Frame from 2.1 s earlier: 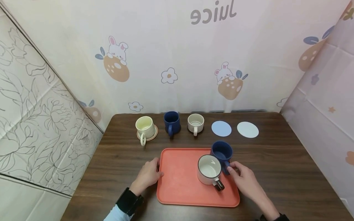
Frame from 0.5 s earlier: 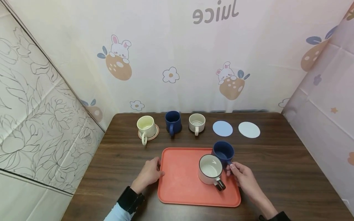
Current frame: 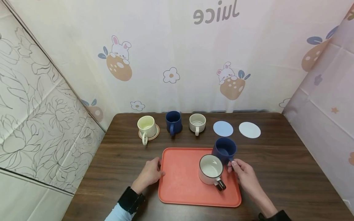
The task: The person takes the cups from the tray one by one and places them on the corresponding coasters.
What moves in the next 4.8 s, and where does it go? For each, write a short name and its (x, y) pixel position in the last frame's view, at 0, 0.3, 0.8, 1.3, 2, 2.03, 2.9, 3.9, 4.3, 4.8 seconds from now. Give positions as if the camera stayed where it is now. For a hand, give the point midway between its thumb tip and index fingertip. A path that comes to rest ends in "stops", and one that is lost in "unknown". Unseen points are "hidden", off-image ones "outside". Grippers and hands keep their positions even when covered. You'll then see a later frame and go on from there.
wide dark blue mug: (224, 150) (226, 145) (227, 141) (227, 136) (226, 129) (226, 129) (224, 123) stops
right hand: (237, 164) (238, 159) (239, 153) (238, 147) (236, 138) (237, 137) (234, 130) (233, 128) (233, 128) (243, 137)

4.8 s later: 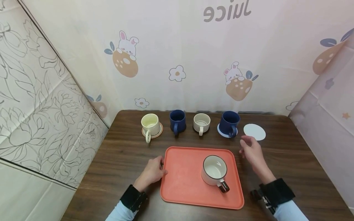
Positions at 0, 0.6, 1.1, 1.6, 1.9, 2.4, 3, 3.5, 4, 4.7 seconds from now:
white mug with black rim: (214, 170) (214, 170) (214, 170) (215, 170) (216, 170) (218, 168) (232, 156) (245, 149) (252, 141) (257, 134)
right hand: (248, 139) (233, 179) (229, 187) (231, 185) (231, 185) (234, 183) (247, 171) (257, 162) (264, 153) (267, 144)

